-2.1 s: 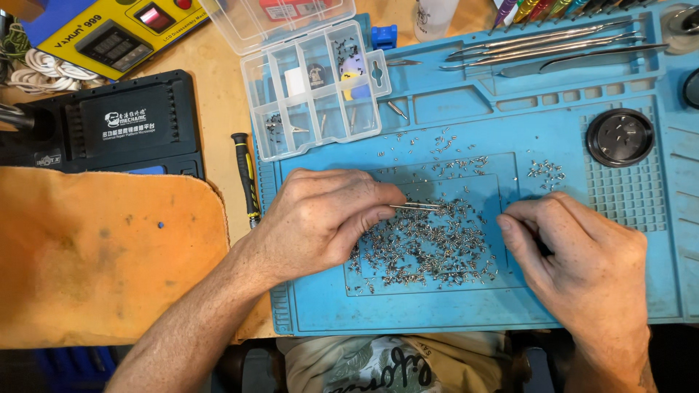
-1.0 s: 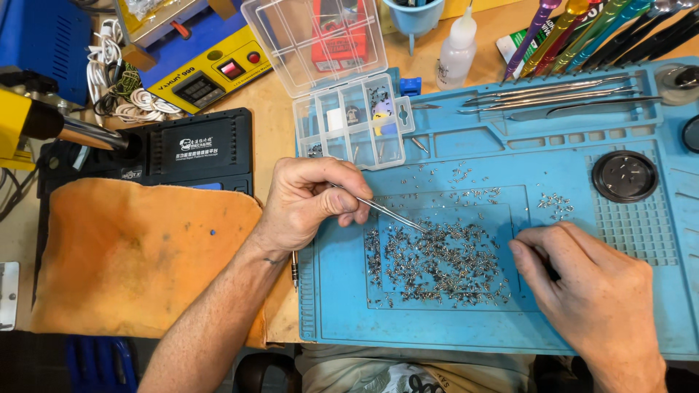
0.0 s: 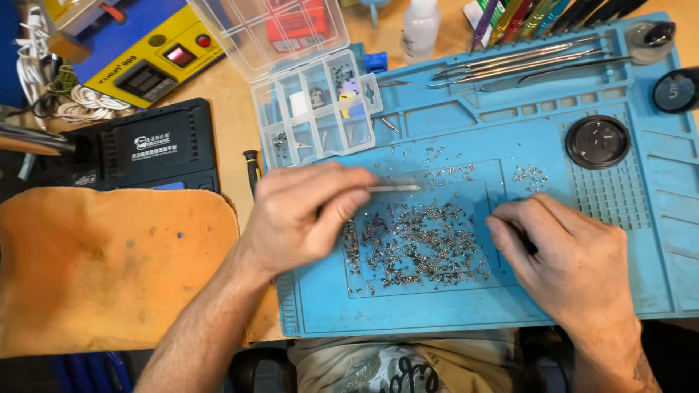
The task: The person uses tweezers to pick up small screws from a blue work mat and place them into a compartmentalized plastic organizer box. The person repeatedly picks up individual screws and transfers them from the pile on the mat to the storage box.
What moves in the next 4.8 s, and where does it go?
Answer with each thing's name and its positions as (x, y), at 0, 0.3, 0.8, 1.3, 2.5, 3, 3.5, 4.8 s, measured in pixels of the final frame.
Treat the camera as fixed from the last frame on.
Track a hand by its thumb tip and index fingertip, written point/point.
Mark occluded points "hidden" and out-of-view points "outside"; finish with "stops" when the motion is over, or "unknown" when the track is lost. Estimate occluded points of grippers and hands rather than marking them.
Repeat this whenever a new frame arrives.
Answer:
silver metal tweezers: (387, 188) (417, 213) (405, 206) (408, 205) (429, 228) (420, 205) (412, 203) (416, 198)
left hand: (364, 191)/(374, 181) (389, 216)/(401, 208) (385, 204)/(394, 201) (385, 203)/(392, 203) (406, 220)/(414, 218) (389, 205)/(399, 199) (381, 204)/(391, 198) (397, 206)/(402, 198)
right hand: (499, 212)/(503, 224) (498, 212)/(504, 225) (500, 213)/(505, 228) (499, 213)/(503, 226) (458, 248)/(473, 227) (611, 157)/(619, 159) (684, 146)/(681, 111) (540, 197)/(516, 193)

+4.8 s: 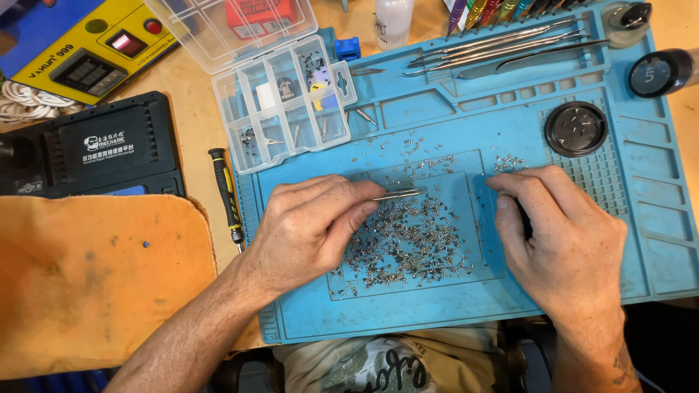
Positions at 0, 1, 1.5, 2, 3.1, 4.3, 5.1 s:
silver metal tweezers: (393, 195) (389, 194) (401, 199) (396, 196) (410, 178) (290, 100) (373, 212)
left hand: (374, 205)/(379, 195) (370, 205)/(373, 194) (381, 212)/(385, 198) (377, 210)/(382, 196) (393, 196)/(396, 178) (268, 121)/(268, 104) (346, 217)/(357, 209)

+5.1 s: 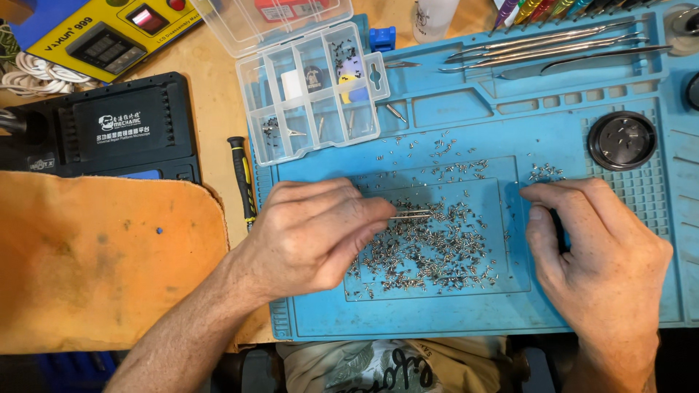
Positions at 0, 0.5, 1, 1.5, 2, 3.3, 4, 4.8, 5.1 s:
silver metal tweezers: (406, 215) (403, 214) (406, 214) (401, 196) (403, 213) (407, 221) (405, 215) stops
left hand: (378, 219)/(389, 211) (376, 219)/(386, 209) (380, 218)/(392, 207) (380, 203)/(387, 193) (381, 217)/(387, 212) (385, 226)/(392, 217) (384, 220)/(389, 212) (384, 214)/(388, 206) (385, 214)/(390, 207)

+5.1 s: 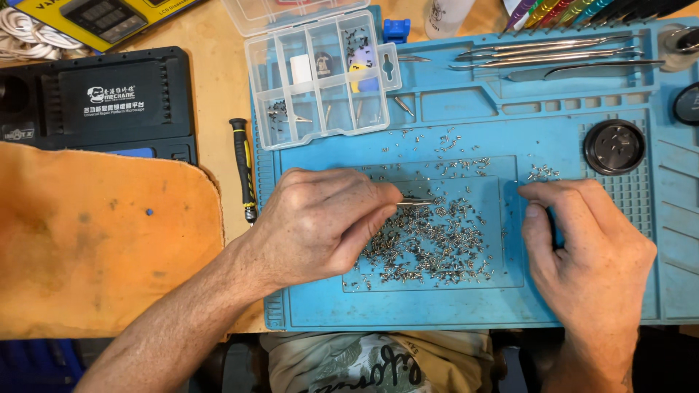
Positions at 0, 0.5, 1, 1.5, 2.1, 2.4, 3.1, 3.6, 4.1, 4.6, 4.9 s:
silver metal tweezers: (411, 202) (410, 202) (396, 205) (345, 193) (237, 105) (237, 107) (389, 214) (397, 214) (401, 215) (400, 211) (389, 199)
left hand: (392, 205)/(396, 198) (393, 207)/(395, 201) (363, 195)/(373, 191) (302, 181)/(322, 170) (195, 96)/(204, 94) (201, 101)/(215, 97) (372, 212)/(377, 202) (377, 211)/(381, 207) (381, 213)/(386, 208) (382, 208)/(387, 203) (353, 184)/(363, 181)
right hand: (547, 200)/(524, 195) (547, 200)/(525, 197) (548, 200)/(524, 194) (539, 194)/(519, 187) (540, 193)/(527, 184) (546, 201)/(537, 184) (545, 203)/(525, 199) (546, 198)/(526, 195) (547, 200)/(525, 193) stops

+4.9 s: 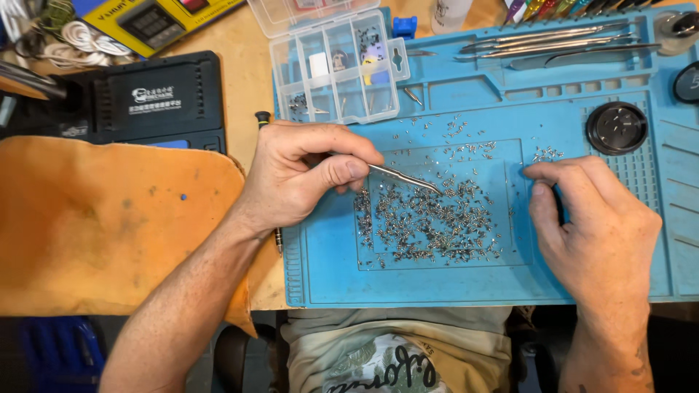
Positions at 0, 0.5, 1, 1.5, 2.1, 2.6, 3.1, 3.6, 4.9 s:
silver metal tweezers: (400, 176) (354, 163) (318, 145) (227, 87) (245, 96) (245, 102) (257, 101) (264, 106) (609, 109)
tiny dark screw: (441, 193) (398, 181) (363, 160) (277, 93) hidden hidden hidden hidden hidden
left hand: (366, 162)/(375, 160) (313, 148)/(328, 142) (267, 134)/(290, 126) (188, 76)/(196, 74) (209, 90)/(215, 84) (210, 94)/(217, 90) (222, 96)/(236, 91) (234, 98)/(251, 95) (577, 94)/(599, 99)
right hand: (550, 179)/(529, 173) (547, 177)/(527, 174) (547, 181)/(532, 171) (552, 187)/(542, 172) (562, 187)/(554, 171) (564, 189)/(555, 174) (559, 190)/(551, 174) (558, 188)/(550, 171) (546, 182)/(526, 174)

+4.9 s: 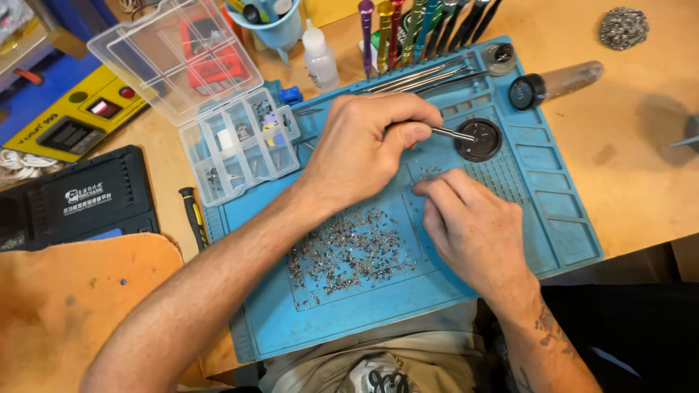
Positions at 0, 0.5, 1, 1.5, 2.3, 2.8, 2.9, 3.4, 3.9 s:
silver metal tweezers: (448, 133) (383, 158) (366, 224) (362, 221) (356, 218) (359, 214) stops
left hand: (422, 127)/(439, 127) (362, 164)/(369, 152) (343, 222)/(348, 223) (342, 217)/(352, 217) (338, 218)/(346, 217) (335, 206)/(345, 211) (334, 211)/(344, 210) (334, 210)/(344, 208) (339, 201)/(347, 205)

